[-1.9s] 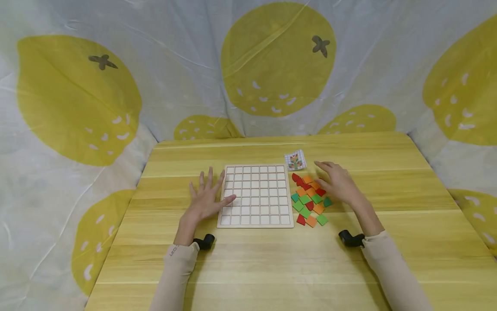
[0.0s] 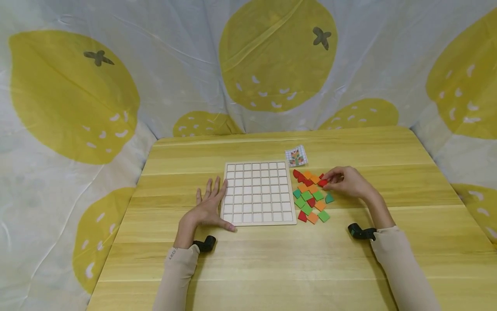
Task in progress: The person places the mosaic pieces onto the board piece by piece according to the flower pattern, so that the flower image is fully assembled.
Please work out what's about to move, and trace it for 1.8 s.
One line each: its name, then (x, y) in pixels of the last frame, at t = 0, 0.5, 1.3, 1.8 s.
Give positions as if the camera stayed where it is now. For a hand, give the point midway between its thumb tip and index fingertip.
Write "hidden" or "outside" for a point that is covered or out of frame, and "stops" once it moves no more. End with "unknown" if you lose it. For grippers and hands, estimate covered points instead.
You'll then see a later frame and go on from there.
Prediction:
red quarter-circle tile: (322, 183) (290, 172) (266, 173) (265, 173)
right hand: (319, 185) (287, 173) (263, 174) (261, 173)

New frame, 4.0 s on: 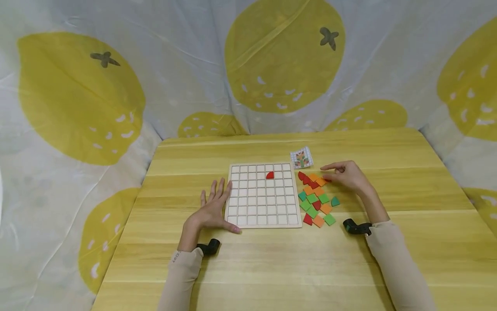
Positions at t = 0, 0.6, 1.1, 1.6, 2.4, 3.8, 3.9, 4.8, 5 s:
red triangle tile: (328, 181) (328, 178) (328, 177) (312, 170) (262, 173) stops
right hand: (318, 173) (325, 179) (325, 179) (308, 172) (258, 174) (256, 174) (255, 174) (294, 170) (300, 173)

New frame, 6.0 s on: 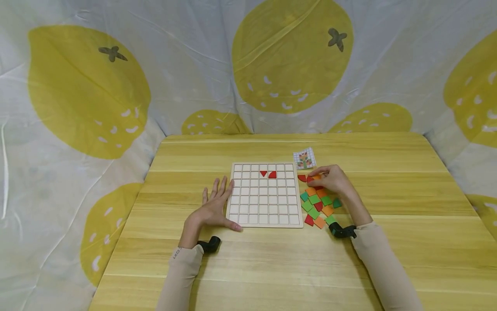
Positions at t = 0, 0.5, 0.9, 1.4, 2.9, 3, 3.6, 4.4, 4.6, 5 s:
red quarter-circle tile: (310, 179) (309, 179) (309, 182) (308, 182) (309, 180) (310, 181) (284, 175) (257, 173) stops
right hand: (304, 182) (305, 182) (309, 184) (305, 181) (306, 183) (306, 183) (279, 176) (251, 175) stops

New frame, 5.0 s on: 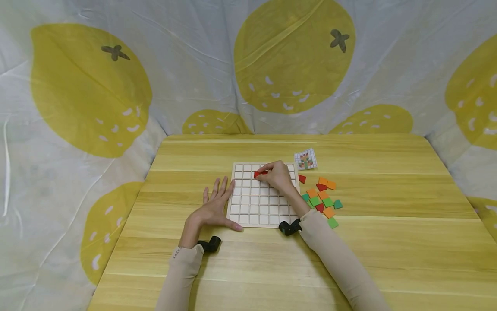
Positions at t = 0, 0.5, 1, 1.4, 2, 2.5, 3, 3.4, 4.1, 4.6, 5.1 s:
orange square tile: (331, 185) (331, 185) (331, 185) (331, 185) (331, 185) (331, 185) (330, 183) (330, 181) (328, 180) (319, 175) (278, 183)
right hand: (251, 176) (250, 176) (257, 173) (291, 170) (317, 175) (321, 181) (321, 182) (326, 182) (325, 183) (315, 177) (276, 183)

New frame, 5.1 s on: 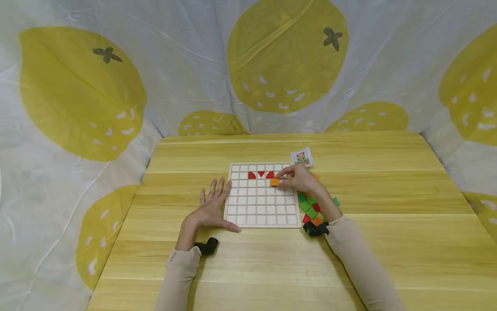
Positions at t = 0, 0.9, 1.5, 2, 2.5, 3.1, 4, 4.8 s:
orange square tile: (316, 177) (316, 177) (316, 177) (316, 177) (316, 177) (311, 177) (313, 176) (287, 179)
right hand: (272, 183) (269, 183) (271, 182) (308, 176) (314, 177) (310, 177) (311, 176) (284, 180)

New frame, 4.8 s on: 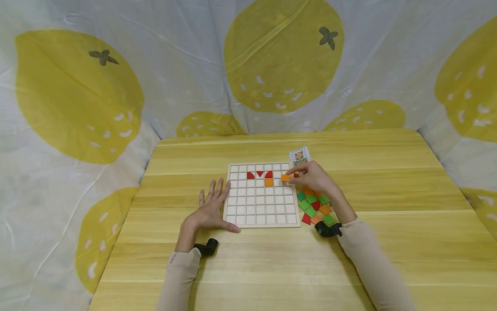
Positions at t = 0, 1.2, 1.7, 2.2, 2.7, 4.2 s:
orange square tile: (286, 179) (261, 183) stops
right hand: (283, 179) (257, 183) (256, 183) (274, 178) (298, 181) (308, 187)

